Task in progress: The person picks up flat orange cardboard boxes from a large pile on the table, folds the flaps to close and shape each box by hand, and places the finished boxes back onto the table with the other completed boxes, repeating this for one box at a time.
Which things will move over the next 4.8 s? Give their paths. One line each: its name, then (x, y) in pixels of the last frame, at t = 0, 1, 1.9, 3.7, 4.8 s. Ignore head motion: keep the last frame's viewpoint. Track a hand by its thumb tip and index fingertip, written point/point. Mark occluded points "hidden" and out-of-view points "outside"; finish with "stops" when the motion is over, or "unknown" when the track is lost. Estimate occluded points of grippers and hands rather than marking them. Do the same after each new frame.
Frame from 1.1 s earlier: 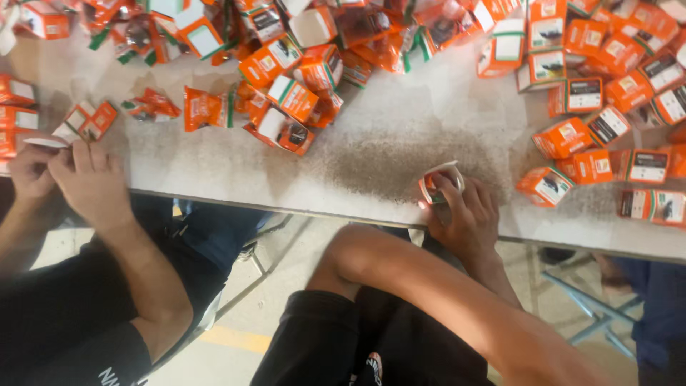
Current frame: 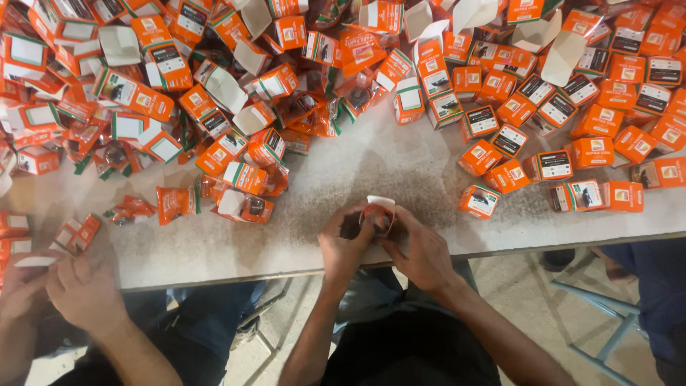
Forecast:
small orange cardboard box: (377, 218) (383, 225) (378, 223) (449, 168) (449, 168)
left hand: (369, 221)/(365, 208) (376, 236)/(374, 225) (380, 242)/(381, 226) (361, 125)/(341, 87) (389, 371)/(401, 342)
right hand: (383, 243)/(393, 210) (396, 233)/(400, 231) (392, 234)/(390, 224) unknown

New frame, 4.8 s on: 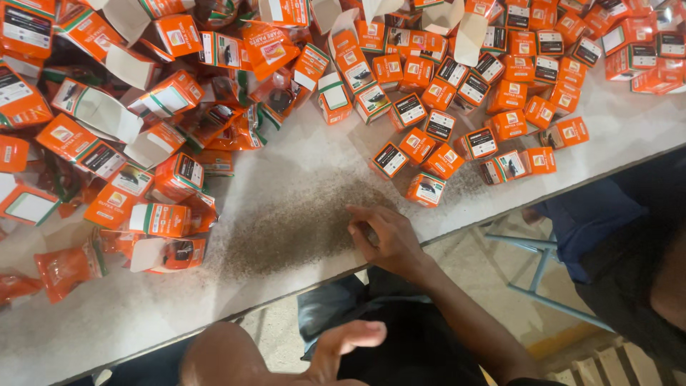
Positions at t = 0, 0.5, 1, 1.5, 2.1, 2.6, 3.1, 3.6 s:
left hand: (370, 381)/(376, 347) (254, 351)/(371, 296) (284, 360)/(384, 324) outside (171, 197)/(288, 127) (188, 186)/(291, 119) (312, 176)/(267, 101) (246, 142)/(226, 107)
right hand: (354, 229)/(351, 209) (356, 232)/(351, 213) (353, 230)/(349, 212) (352, 231)/(347, 211) (354, 229)/(349, 209) (353, 226)/(349, 208) (351, 224)/(346, 206) (305, 101)/(306, 52)

